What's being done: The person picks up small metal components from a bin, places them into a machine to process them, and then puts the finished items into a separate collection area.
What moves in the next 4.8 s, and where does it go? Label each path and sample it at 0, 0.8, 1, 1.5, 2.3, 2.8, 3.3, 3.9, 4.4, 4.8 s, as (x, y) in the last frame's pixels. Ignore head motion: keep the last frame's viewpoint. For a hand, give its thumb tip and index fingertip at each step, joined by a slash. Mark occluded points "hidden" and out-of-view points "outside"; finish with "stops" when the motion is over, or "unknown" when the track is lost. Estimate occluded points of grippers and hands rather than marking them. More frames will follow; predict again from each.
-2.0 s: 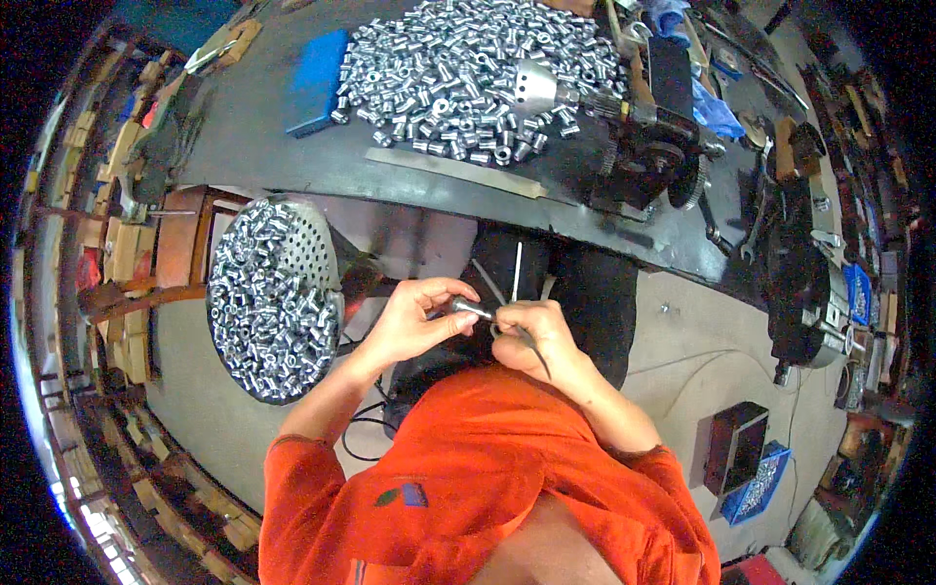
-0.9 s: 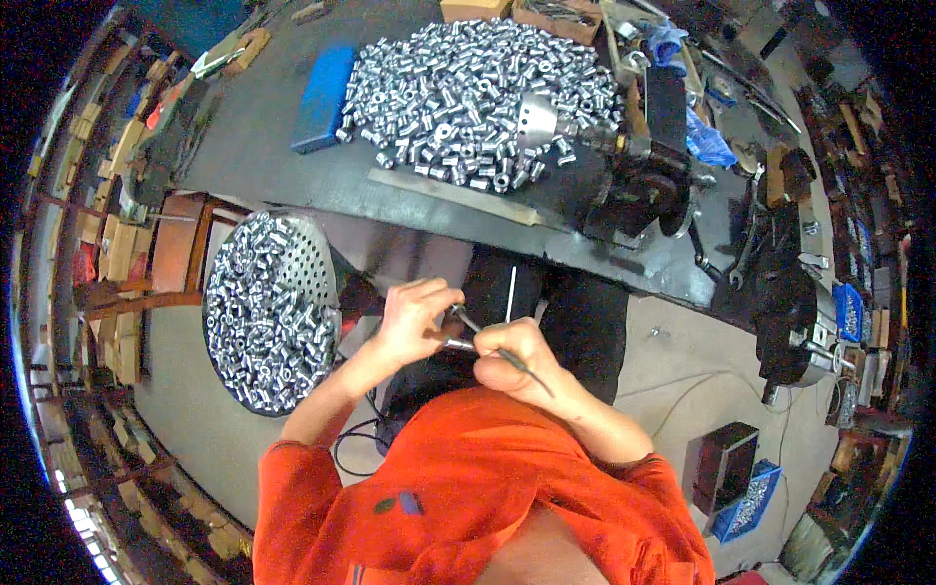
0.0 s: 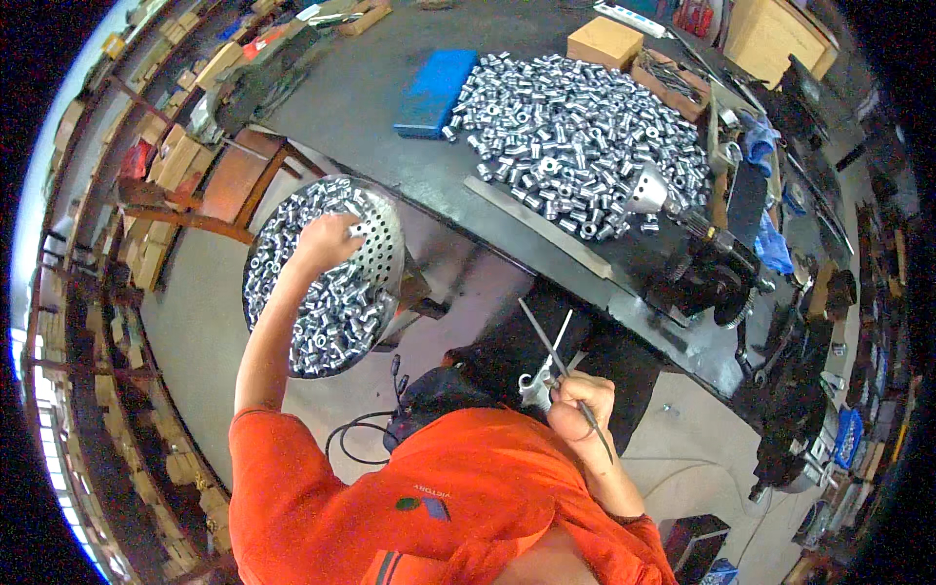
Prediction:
thin metal hand file: (572, 379) (557, 385) (560, 381) (546, 384) (542, 393) (562, 382) (561, 382) (561, 384) (565, 372) (561, 374)
cylindrical metal plug gauge: (553, 382) (530, 384) (532, 373) (526, 370) (507, 382) (539, 385) (539, 382) (539, 380) (538, 363) (537, 362)
small silver metal sleeve: (358, 230) (497, 353) (502, 354) (510, 359) (490, 332) (563, 136) hidden hidden hidden hidden
small silver metal sleeve: hidden hidden hidden hidden hidden hidden hidden (376, 248) (506, 337) (526, 352)
left hand: (362, 240)/(360, 224) (490, 333)/(503, 350) (499, 332)/(510, 359) (507, 368)/(514, 353) (486, 337)/(501, 320) (565, 156)/(562, 131) (372, 210)/(366, 195) (379, 263)/(378, 247) (502, 356)/(510, 334) (522, 363)/(535, 347)
right hand: (555, 397)/(574, 406) (537, 411)/(562, 411) (536, 405)/(559, 402) (527, 396)/(545, 396) (520, 409)/(546, 405) (537, 408)/(562, 410) (546, 401)/(566, 408) (539, 406)/(564, 408) (541, 394)/(561, 395) (538, 389)/(556, 389)

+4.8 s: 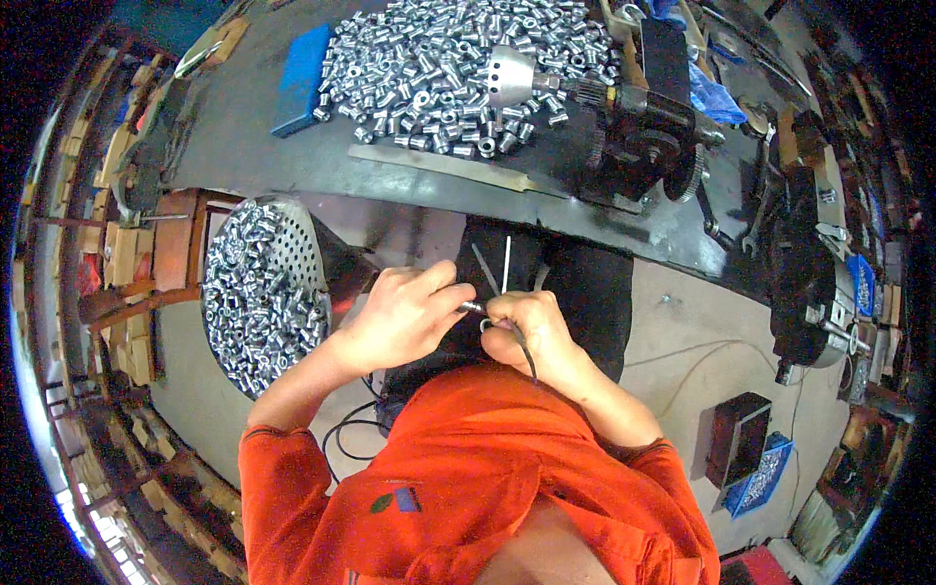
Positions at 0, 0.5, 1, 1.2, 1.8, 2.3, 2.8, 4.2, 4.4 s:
thin metal hand file: (509, 313) (515, 313) (514, 339) (486, 324) (531, 318) (512, 317) (501, 314) (516, 313) (510, 306)
cylindrical metal plug gauge: (478, 309) (488, 307) (485, 350) (448, 321) (507, 326) (490, 324) (470, 319) (477, 306) (482, 304)
small silver metal sleeve: (459, 304) (462, 295) (411, 264) (437, 276) hidden hidden hidden hidden hidden
small silver metal sleeve: hidden hidden hidden hidden hidden (288, 273) (398, 280) (449, 300) (464, 296)
left hand: (460, 316)/(466, 295) (464, 308)/(468, 292) (412, 268)/(420, 249) (436, 281)/(442, 259) (367, 65)/(364, 43) (287, 281)/(283, 268) (397, 298)/(406, 276) (464, 309)/(478, 295) (464, 303)/(474, 295)
right hand: (490, 337)/(510, 331) (499, 333)/(525, 332) (499, 376)/(533, 362) (478, 350)/(500, 341) (519, 341)/(542, 347) (499, 346)/(530, 344) (487, 346)/(514, 339) (495, 334)/(515, 330) (493, 331)/(509, 329)

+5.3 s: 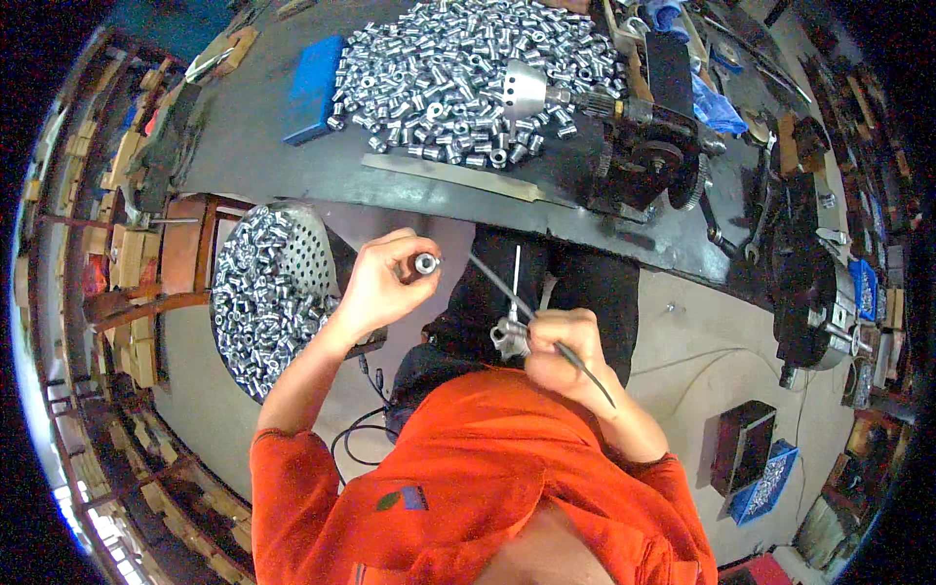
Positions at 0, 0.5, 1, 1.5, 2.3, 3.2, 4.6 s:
thin metal hand file: (546, 331) (515, 336) (566, 315) (531, 333) (525, 329) (522, 332) (526, 344)
cylindrical metal plug gauge: (515, 329) (475, 332) (543, 324) (510, 339) (506, 336) (489, 335) (502, 360)
small silver metal sleeve: (424, 263) (442, 284) (454, 101) hidden hidden hidden hidden
small silver metal sleeve: hidden hidden hidden hidden hidden (378, 293) (422, 279)
left hand: (431, 275)/(435, 259) (444, 289)/(450, 268) (462, 120)/(456, 97) (304, 242)/(295, 234) (290, 292)/(284, 289) (371, 286)/(371, 278) (426, 284)/(428, 267)
right hand: (528, 361)/(558, 354) (497, 360)/(524, 351) (551, 342)/(571, 348) (520, 359)/(545, 358) (514, 357)/(531, 357) (501, 363)/(528, 356) (516, 382)/(550, 367)

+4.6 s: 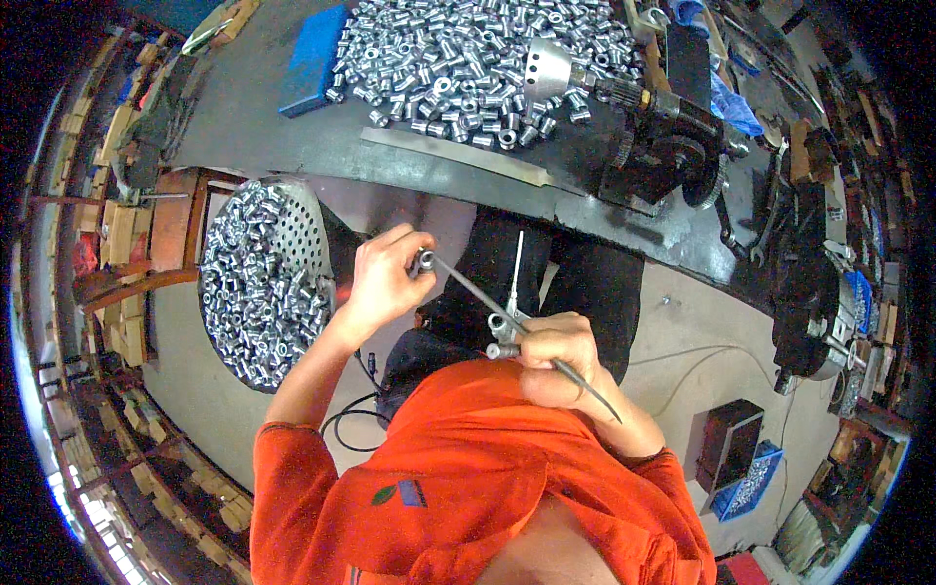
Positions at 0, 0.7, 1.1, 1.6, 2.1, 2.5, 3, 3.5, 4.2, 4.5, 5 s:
thin metal hand file: (531, 336) (544, 312) (549, 318) (520, 318) (510, 317) (501, 305) (505, 300) (517, 304) (509, 317) (530, 307) (545, 310)
cylindrical metal plug gauge: (505, 351) (513, 324) (527, 323) (498, 324) (482, 323) (464, 304) (480, 299) (490, 295) (467, 315) (503, 317) (523, 316)
small silver metal sleeve: (423, 260) (447, 198) (340, 79) hidden hidden hidden hidden hidden hidden hidden hidden
small silver metal sleeve: hidden hidden hidden (283, 252) (355, 265) (430, 288) (467, 294) (466, 281) (440, 261) (446, 207) hidden
left hand: (426, 266)/(429, 248) (452, 203)/(456, 183) (346, 93)/(345, 80) (277, 260)/(276, 245) (354, 278)/(356, 258) (433, 304)/(436, 282) (457, 303)/(467, 287) (470, 292)/(473, 275) (438, 267)/(446, 249) (449, 215)/(455, 193) (392, 67)/(387, 51)
right hand: (518, 375)/(554, 361) (531, 344)/(559, 344) (536, 335)/(562, 344) (508, 340)/(543, 341) (499, 348)/(528, 342) (484, 341)/(508, 330) (489, 328)/(505, 322) (502, 326)/(523, 321) (489, 343)/(515, 335) (518, 340)/(547, 338) (524, 334)/(554, 341)

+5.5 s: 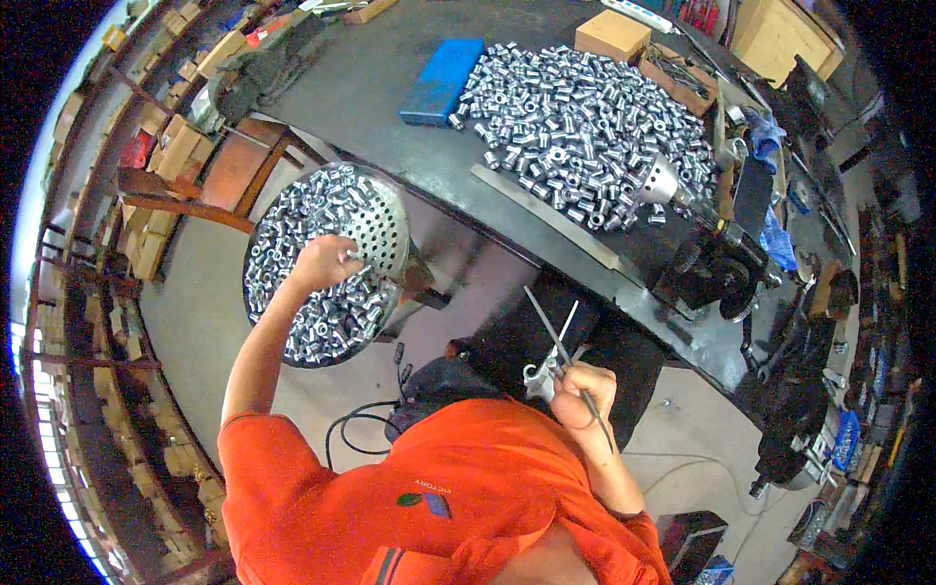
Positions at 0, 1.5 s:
cylindrical metal plug gauge: (557, 371) (546, 351)
small silver metal sleeve: (352, 256) (527, 321)
left hand: (353, 266)/(352, 253) (528, 330)/(535, 314)

